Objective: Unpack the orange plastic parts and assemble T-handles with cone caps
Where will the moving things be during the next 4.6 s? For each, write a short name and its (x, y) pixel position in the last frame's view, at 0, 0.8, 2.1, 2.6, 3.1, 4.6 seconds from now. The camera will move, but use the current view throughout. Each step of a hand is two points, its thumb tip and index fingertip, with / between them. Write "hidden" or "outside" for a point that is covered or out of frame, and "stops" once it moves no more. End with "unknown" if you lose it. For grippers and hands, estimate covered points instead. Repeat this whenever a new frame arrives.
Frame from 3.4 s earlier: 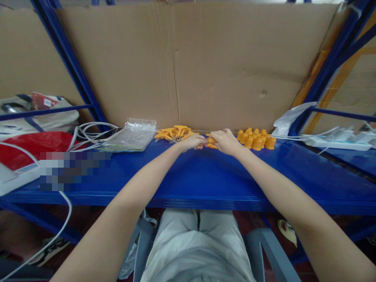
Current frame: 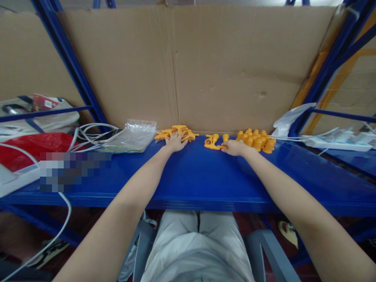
orange T-handle corkscrew: (224, 146) (224, 135) (210, 136) (202, 136) (202, 137) (201, 140)
orange cone cap: (226, 138) (227, 141) (217, 138) (215, 139) stops
left hand: (187, 139)/(182, 132) (188, 137)/(191, 129) (205, 141)/(212, 131) (200, 139)/(202, 127) (202, 140)/(203, 128) (200, 143)/(200, 131)
right hand: (222, 149)/(220, 147) (226, 138)/(223, 137) (213, 138)/(208, 130) (214, 142)/(211, 138) stops

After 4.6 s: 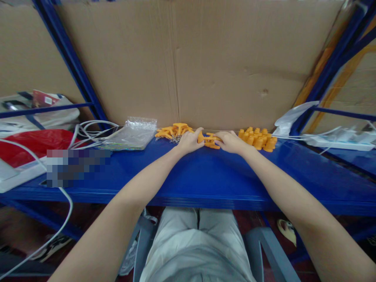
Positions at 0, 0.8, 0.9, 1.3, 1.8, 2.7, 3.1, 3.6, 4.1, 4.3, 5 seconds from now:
orange T-handle corkscrew: (201, 138) (203, 136) (204, 138) (197, 135) (188, 124) (171, 123) (178, 125) hidden hidden hidden hidden
orange cone cap: (216, 139) (222, 134) (223, 134) (239, 128) (241, 138) (240, 140) (242, 139) (242, 139) (242, 139) (242, 139) hidden
orange cone cap: (217, 137) (217, 137) (217, 137) (217, 137) (217, 137) (217, 137) (217, 137) (218, 140) (222, 142) (222, 143) (217, 140)
left hand: (201, 141)/(201, 128) (207, 140)/(203, 131) (208, 140)/(204, 135) (195, 139)/(195, 138) (186, 131)/(187, 130) (177, 130)/(177, 121) (188, 138)/(183, 128) (188, 138)/(185, 130) (189, 140)/(188, 129) (189, 140)/(188, 129) (206, 140)/(208, 137)
right hand: (215, 140)/(211, 138) (222, 133)/(214, 132) (222, 133)/(214, 133) (235, 130)/(234, 125) (237, 139)/(236, 137) (238, 140)/(235, 136) (217, 143)/(213, 141) (214, 150)/(209, 147) (222, 143)/(214, 139) (224, 145)/(216, 140) (215, 142)/(212, 138)

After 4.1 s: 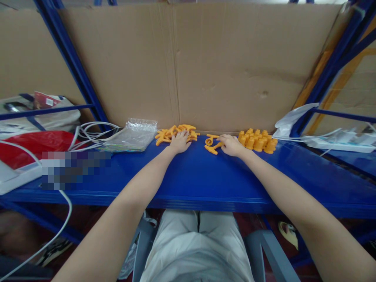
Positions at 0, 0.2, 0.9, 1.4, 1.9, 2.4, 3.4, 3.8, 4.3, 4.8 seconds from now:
orange T-handle corkscrew: (214, 149) (214, 149) (207, 141) (207, 142) (207, 142) (208, 142) (205, 142) (203, 146) (201, 146) (199, 146)
orange cone cap: (222, 143) (222, 145) (217, 142) (215, 142) (214, 142) (214, 142) (213, 140) (214, 139) (212, 141) (221, 137)
left hand: (190, 141)/(189, 131) (189, 142)/(188, 131) (207, 142)/(208, 139) (205, 144)/(205, 145) (206, 145)/(205, 145) (206, 146)/(205, 147) (212, 144)/(207, 148) (210, 141)/(210, 144) (208, 143)/(206, 147) (206, 142)/(204, 145)
right hand: (222, 145)/(214, 141) (225, 147)/(217, 142) (215, 144)/(213, 139) (210, 145)/(209, 141) (212, 144)/(209, 141) (211, 145)/(209, 143) (217, 140)/(209, 139) (216, 137)/(210, 139) (210, 144)/(206, 141) (220, 137)/(216, 136)

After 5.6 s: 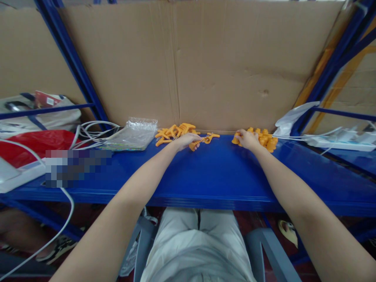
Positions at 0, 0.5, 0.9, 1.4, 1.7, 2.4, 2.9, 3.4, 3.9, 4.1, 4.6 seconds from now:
orange T-handle corkscrew: (196, 143) (197, 133) (189, 128) (181, 124) (177, 125) stops
orange cone cap: (207, 139) (207, 139) (207, 139) (207, 139) (207, 139) (207, 139) (207, 139) (207, 139) (217, 141) (219, 141) (215, 138)
left hand: (204, 139)/(203, 142) (201, 133)/(200, 135) (192, 129)/(194, 127) (182, 128)/(183, 124) (183, 135)/(180, 127) (190, 135)/(193, 128) (202, 145)/(206, 137) (202, 145)/(207, 137) (206, 148)/(214, 142) (205, 146)/(213, 140) (204, 141)/(208, 137)
right hand: (237, 136)/(235, 133) (239, 137)/(237, 135) (238, 138)/(235, 133) (238, 138)/(237, 135) (237, 137)/(236, 135) (216, 145)/(210, 138) (213, 147)/(206, 139) (212, 147)/(207, 139) (214, 143)/(217, 140) (218, 144)/(218, 139) (218, 140)/(213, 139)

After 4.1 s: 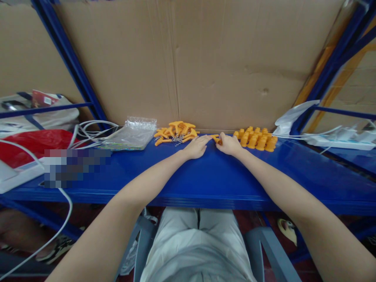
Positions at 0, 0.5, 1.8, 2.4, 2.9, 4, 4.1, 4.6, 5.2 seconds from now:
orange T-handle corkscrew: (211, 136) (205, 136) (206, 140) (206, 142) (206, 142) (205, 141) (205, 139) (196, 130) (182, 127)
orange cone cap: (219, 140) (214, 137) (212, 140) (211, 142) (212, 141) (229, 135) (232, 134) (236, 139) (235, 138)
left hand: (205, 146)/(213, 139) (203, 140)/(208, 136) (207, 142)/(205, 144) (207, 144)/(205, 144) (207, 145)/(205, 145) (204, 143)/(203, 143) (203, 141)/(204, 142) (199, 135)/(204, 133) (188, 135)/(187, 127)
right hand: (217, 143)/(218, 138) (217, 139)/(212, 138) (211, 142)/(209, 140) (211, 143)/(207, 140) (213, 141)/(209, 140) (226, 136)/(227, 135) (229, 135)/(231, 134) (235, 135)/(237, 135) (234, 138)/(234, 134)

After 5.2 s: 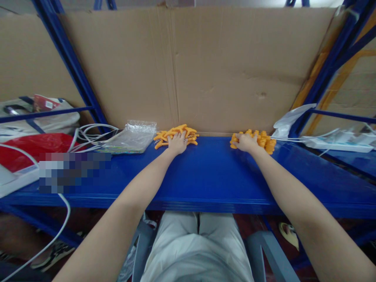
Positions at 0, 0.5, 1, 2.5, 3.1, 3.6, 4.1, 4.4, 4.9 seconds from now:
orange T-handle corkscrew: (182, 130) (180, 130) (180, 130) (180, 130) (184, 130) (188, 129) (200, 143) (202, 146) (202, 147)
left hand: (187, 138)/(187, 131) (191, 142)/(183, 130) (192, 144)/(190, 131) (190, 140)/(195, 138) (187, 131)/(189, 127) (187, 128)/(187, 125) (197, 143)/(200, 136) (198, 146)/(198, 145) (199, 147)/(198, 148)
right hand: (233, 141)/(233, 137) (232, 144)/(234, 134) (227, 145)/(222, 136) (223, 149)/(217, 147) (223, 149)/(218, 147) (223, 150)/(217, 147) (223, 150)/(217, 147) (223, 148)/(218, 148) (232, 140)/(231, 139)

